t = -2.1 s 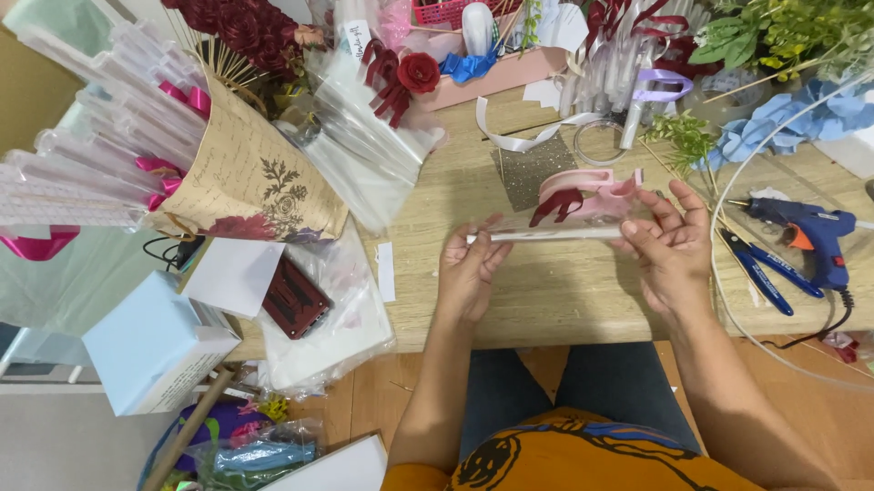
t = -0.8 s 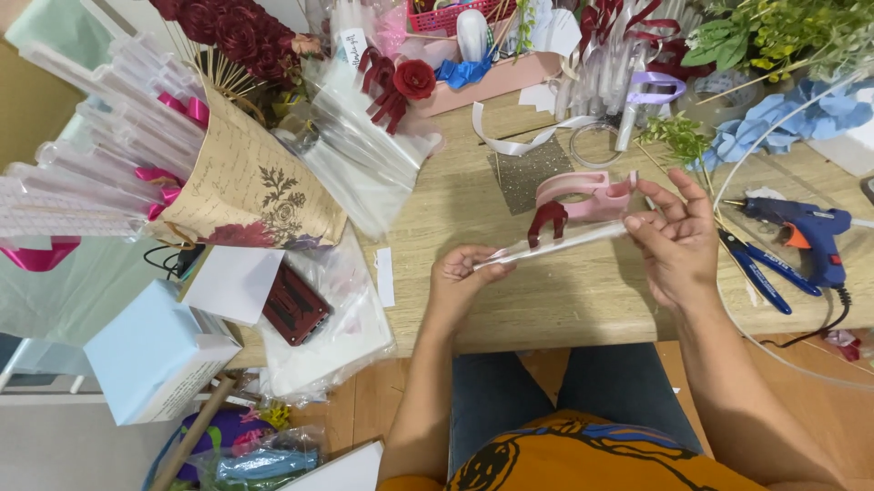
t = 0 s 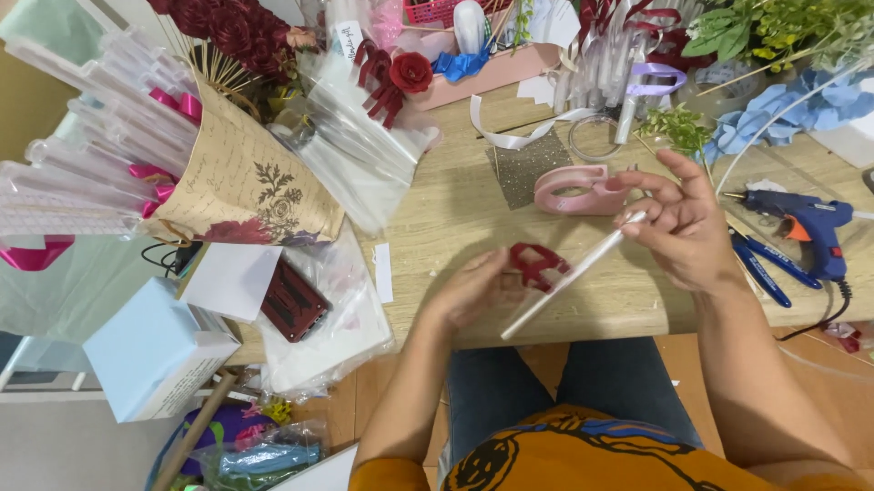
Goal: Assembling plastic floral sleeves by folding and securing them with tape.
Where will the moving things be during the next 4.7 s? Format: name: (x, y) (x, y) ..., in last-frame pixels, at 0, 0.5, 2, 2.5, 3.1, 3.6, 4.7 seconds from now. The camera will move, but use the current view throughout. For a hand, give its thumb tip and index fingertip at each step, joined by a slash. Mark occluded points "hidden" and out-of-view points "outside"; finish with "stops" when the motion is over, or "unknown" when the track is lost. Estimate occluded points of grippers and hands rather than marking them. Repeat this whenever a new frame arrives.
rolled clear plastic sleeve with dark red ribbon loops: (571, 276) (556, 270) (552, 269) (542, 262) (523, 268) (525, 264) (545, 291)
left hand: (507, 253)/(530, 259) (568, 250)/(578, 260) (544, 237)/(569, 238) (562, 247)/(559, 252) (537, 233)/(544, 246) (539, 236)/(538, 252) (554, 250)/(562, 264)
right hand: (629, 234)/(655, 155) (591, 236)/(617, 148) (576, 223)/(615, 160) (568, 218)/(605, 149) (571, 228)/(563, 219) (545, 220)/(543, 217) (551, 233)/(533, 220)

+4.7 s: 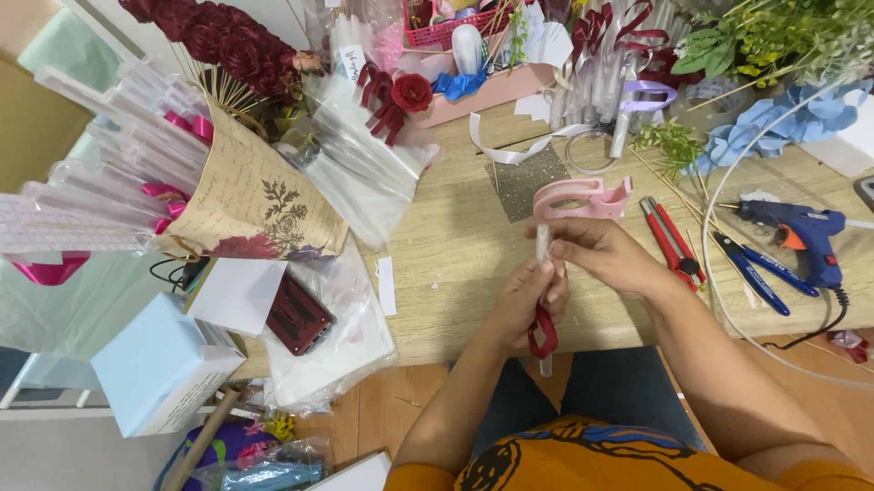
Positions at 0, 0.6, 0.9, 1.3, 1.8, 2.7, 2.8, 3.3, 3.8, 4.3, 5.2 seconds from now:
rolled clear plastic sleeve with dark red ribbon loops: (544, 300) (521, 269) (481, 232) (507, 230) (505, 237) (524, 229) (520, 230) (525, 231) (523, 230) (518, 231) (514, 230)
left hand: (551, 260)/(559, 274) (506, 218)/(518, 239) (432, 212)/(446, 217) (452, 226)/(445, 213) (451, 239)/(447, 241) (450, 228)/(445, 215) (447, 227)/(443, 214) (462, 238)/(456, 219) (466, 235)/(452, 214) (449, 238)/(441, 220) (444, 239)/(441, 237)
right hand: (547, 243)/(530, 231) (559, 223)/(546, 201) (535, 286)/(537, 231) (567, 244)/(568, 230) (575, 227)/(572, 226) (585, 214)/(584, 223) (582, 217)/(581, 227) (597, 213)/(594, 223) (590, 215)/(587, 222) stops

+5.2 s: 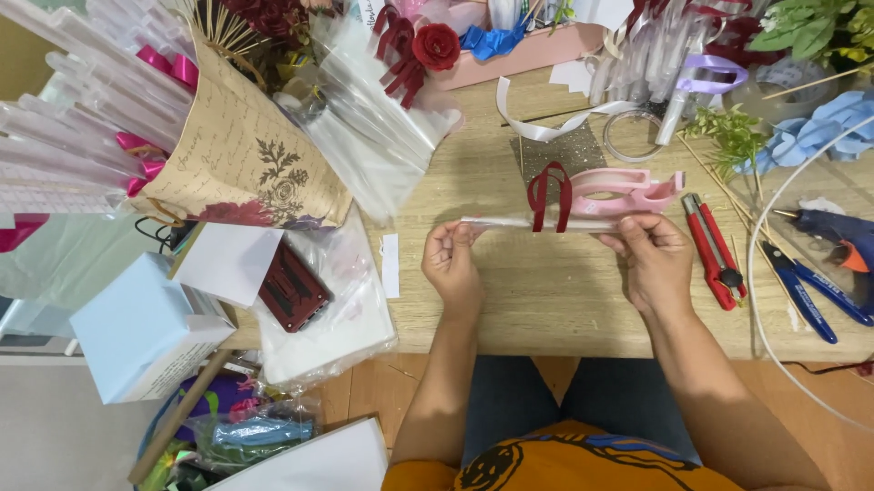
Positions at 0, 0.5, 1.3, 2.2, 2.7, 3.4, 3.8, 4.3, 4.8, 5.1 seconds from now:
rolled clear plastic sleeve with dark red ribbon loops: (541, 224) (554, 225) (566, 227) (561, 231) (534, 245) (521, 229) (515, 237) (521, 235) (521, 235) (512, 235)
left hand: (461, 226)/(458, 223) (469, 224)/(472, 219) (491, 229)/(485, 218) (484, 230)/(476, 229) (554, 238)/(558, 240) (558, 248)/(530, 226) (562, 240)/(527, 227) (554, 234)/(530, 234) (553, 226)/(530, 232) (540, 226)/(522, 232)
right hand: (623, 216)/(624, 219) (636, 213)/(634, 225) (645, 216)/(645, 225) (645, 215)/(644, 222) (610, 244)/(615, 240) (593, 254)/(597, 250) (596, 251)/(601, 251) (613, 238)/(608, 225) (595, 244)/(589, 243) (588, 251)/(587, 244)

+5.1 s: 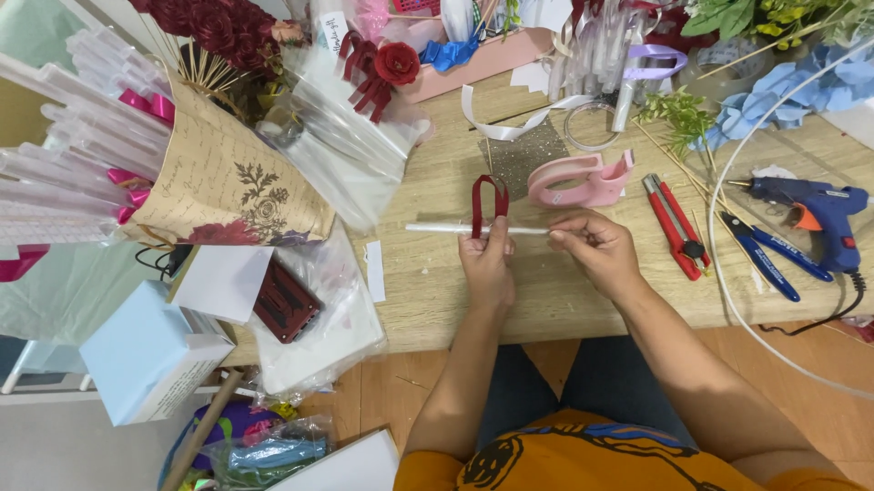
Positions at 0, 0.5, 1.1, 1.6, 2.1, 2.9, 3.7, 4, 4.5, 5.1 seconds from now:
rolled clear plastic sleeve with dark red ribbon loops: (479, 229) (478, 234) (479, 236) (470, 235) (484, 234) (497, 238) (513, 266) (510, 261) (503, 259) (543, 241)
left hand: (502, 217)/(487, 225) (478, 237)/(474, 219) (458, 242)/(475, 221) (462, 242)/(468, 222) (503, 226)/(499, 227) (511, 248)/(490, 208) (557, 299)/(553, 265) (551, 261)/(558, 242) (533, 256)/(539, 248) (578, 241)/(586, 233)
right hand: (553, 238)/(552, 231) (558, 235)/(570, 217) (573, 225)/(577, 217) (539, 250)/(540, 230) (555, 232)/(556, 220) (570, 218)/(580, 219) (563, 250)/(571, 249) (572, 248)/(579, 244) (597, 223)/(597, 207) (613, 156)/(615, 150)

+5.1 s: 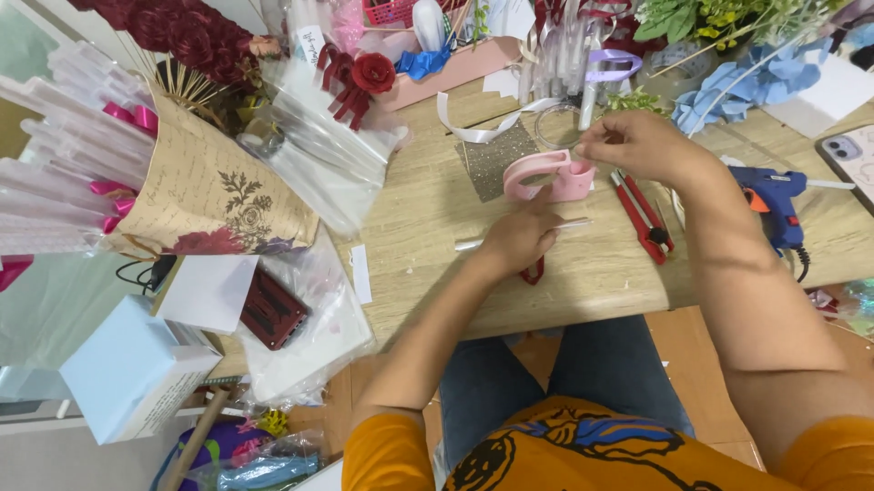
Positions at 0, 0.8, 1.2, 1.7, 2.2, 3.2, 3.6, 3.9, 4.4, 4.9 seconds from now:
rolled clear plastic sleeve with dark red ribbon loops: (523, 235) (518, 225) (519, 225) (513, 220) (514, 220) (514, 219) (528, 228) (530, 249) (511, 257) (471, 202)
left hand: (555, 233)/(562, 225) (550, 225)/(555, 216) (548, 223)/(552, 217) (543, 214)/(550, 208) (544, 213)/(551, 212) (545, 214)/(556, 212) (551, 216)/(562, 209) (537, 242)/(546, 235) (540, 250)/(550, 233) (533, 251)/(525, 236)
right hand: (581, 150)/(584, 145) (587, 155)/(587, 155) (579, 150)/(585, 156) (603, 144)/(600, 152) (607, 160)/(613, 170) (611, 160)/(614, 164) (648, 183)/(651, 185) (589, 225)/(591, 215) (566, 243)/(566, 205) (542, 225)/(570, 203)

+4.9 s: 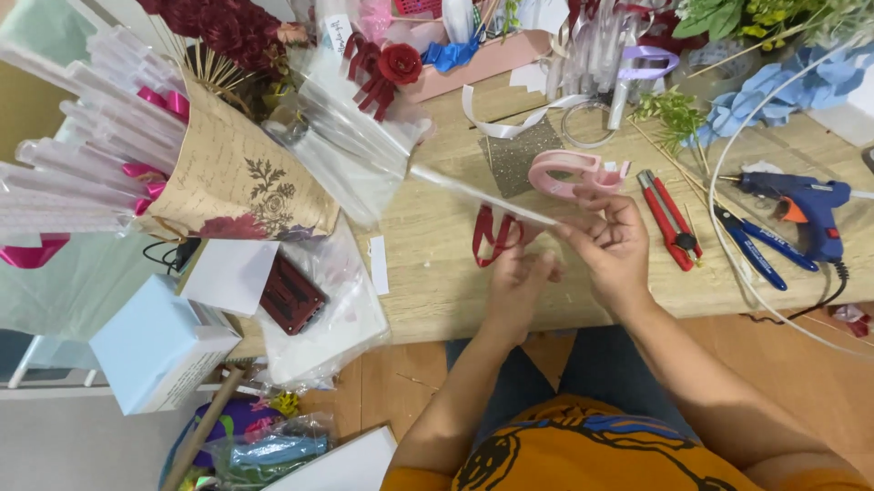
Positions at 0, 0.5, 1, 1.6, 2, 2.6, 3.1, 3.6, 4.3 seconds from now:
rolled clear plastic sleeve with dark red ribbon loops: (492, 200) (476, 193) (509, 167) (532, 172) (513, 167) (519, 166) (500, 167) (515, 174) (549, 192)
left hand: (552, 253)/(545, 237) (530, 232)/(534, 228) (529, 240)/(521, 223) (543, 253)/(537, 241) (527, 247)/(519, 238) (530, 246)/(520, 234) (526, 247)/(499, 223) (539, 256)/(528, 226) (546, 262)/(562, 245)
right hand: (563, 228)/(593, 206) (546, 247)/(576, 228) (552, 227)/(558, 201) (540, 197)/(578, 162) (551, 227)/(548, 223) (530, 237)/(541, 235) (525, 239)/(532, 210) (539, 246)/(534, 238) (551, 270)/(555, 264)

